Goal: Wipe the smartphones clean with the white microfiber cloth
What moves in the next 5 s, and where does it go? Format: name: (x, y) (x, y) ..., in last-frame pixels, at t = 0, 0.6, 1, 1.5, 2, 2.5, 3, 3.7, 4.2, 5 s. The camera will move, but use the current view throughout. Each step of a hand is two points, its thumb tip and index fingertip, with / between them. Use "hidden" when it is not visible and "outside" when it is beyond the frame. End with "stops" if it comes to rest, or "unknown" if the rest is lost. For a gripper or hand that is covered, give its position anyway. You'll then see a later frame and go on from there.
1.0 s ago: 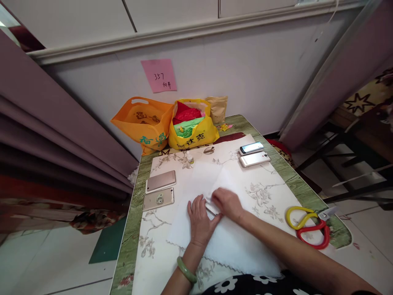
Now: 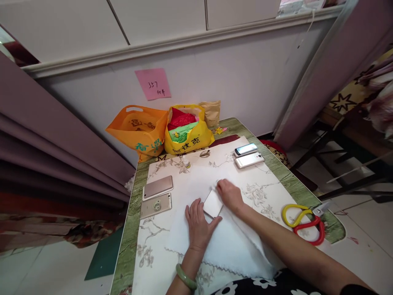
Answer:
right hand: (217, 190)/(219, 191) (214, 191)/(216, 192) (213, 199)/(215, 200) (215, 208)/(212, 207) (218, 215)/(214, 194) (214, 215)/(210, 195) (215, 217)/(210, 196) (215, 211)/(212, 191) (217, 203)/(214, 185) (238, 191)/(233, 186)

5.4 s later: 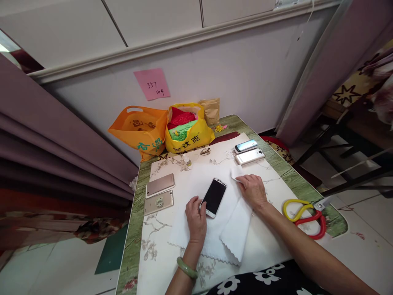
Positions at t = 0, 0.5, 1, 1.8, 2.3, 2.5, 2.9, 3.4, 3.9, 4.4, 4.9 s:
left hand: (203, 204)/(204, 202) (217, 212)/(207, 197) (214, 210)/(204, 200) stops
right hand: (240, 182)/(237, 180) (221, 199)/(215, 196) (214, 206)/(215, 187) (214, 211)/(214, 191) (218, 209)/(219, 190) (218, 211)/(218, 192) (216, 215)/(213, 197) (217, 216)/(210, 209) (213, 213)/(207, 207) (212, 210)/(207, 202) (217, 208)/(219, 192)

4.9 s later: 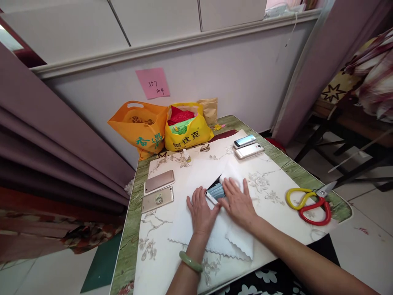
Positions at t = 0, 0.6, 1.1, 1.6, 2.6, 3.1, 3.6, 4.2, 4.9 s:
silver smartphone with white front: (218, 189) (218, 190) (217, 190) (217, 190) (220, 187) (220, 187) (217, 188) (211, 196) (213, 197)
right hand: (219, 199)/(220, 184) (220, 206)/(219, 189) (222, 201)/(222, 184) (224, 203)/(219, 189) (236, 184)/(232, 176) (256, 167)/(257, 170) (228, 181)/(224, 179) (214, 209)/(205, 197) (222, 166)/(225, 163)

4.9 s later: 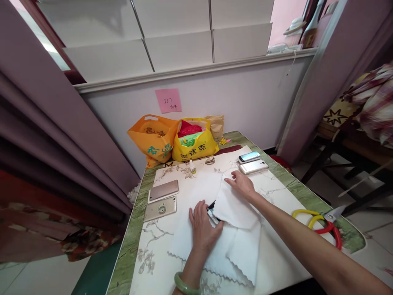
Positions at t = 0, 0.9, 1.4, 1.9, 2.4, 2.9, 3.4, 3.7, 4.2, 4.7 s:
silver smartphone with white front: (217, 210) (220, 201) (221, 201) (221, 202) (220, 204) stops
left hand: (219, 220)/(210, 208) (221, 212)/(213, 198) (222, 211)/(214, 198) (221, 212)/(213, 199) (219, 216)/(213, 201) stops
right hand: (227, 180)/(231, 176) (244, 215)/(245, 212) (270, 271)/(265, 265) (237, 215)/(232, 210) (220, 217)/(215, 200) (221, 216)/(218, 196) (221, 219)/(218, 199) (219, 217)/(217, 205) (220, 202)/(218, 191) (217, 204)/(214, 196)

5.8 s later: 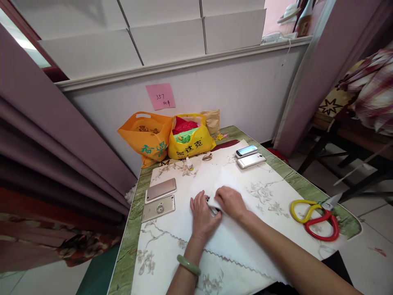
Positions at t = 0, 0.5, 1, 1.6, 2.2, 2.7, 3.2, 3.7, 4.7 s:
silver smartphone with white front: (217, 203) (221, 199) (217, 200) (221, 195) (218, 206) (217, 201) stops
right hand: (218, 193)/(219, 195) (229, 178)/(229, 180) (216, 203)/(212, 201) (235, 176)/(236, 176) (216, 194)/(212, 192) (222, 202)/(214, 192) (217, 211)/(215, 193) (218, 206)/(218, 189) (217, 203)/(218, 186)

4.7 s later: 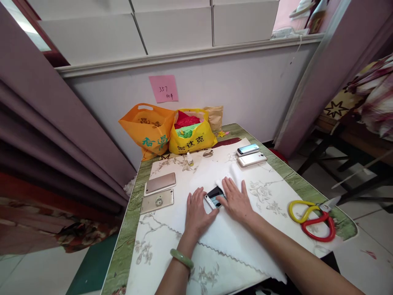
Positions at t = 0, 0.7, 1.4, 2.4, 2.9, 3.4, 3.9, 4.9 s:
right hand: (216, 200)/(218, 184) (221, 210)/(221, 189) (211, 210)/(209, 190) (213, 203)/(214, 186) (216, 204)/(217, 187) (234, 189)/(234, 185) (223, 198)/(218, 193) (209, 216)/(203, 193)

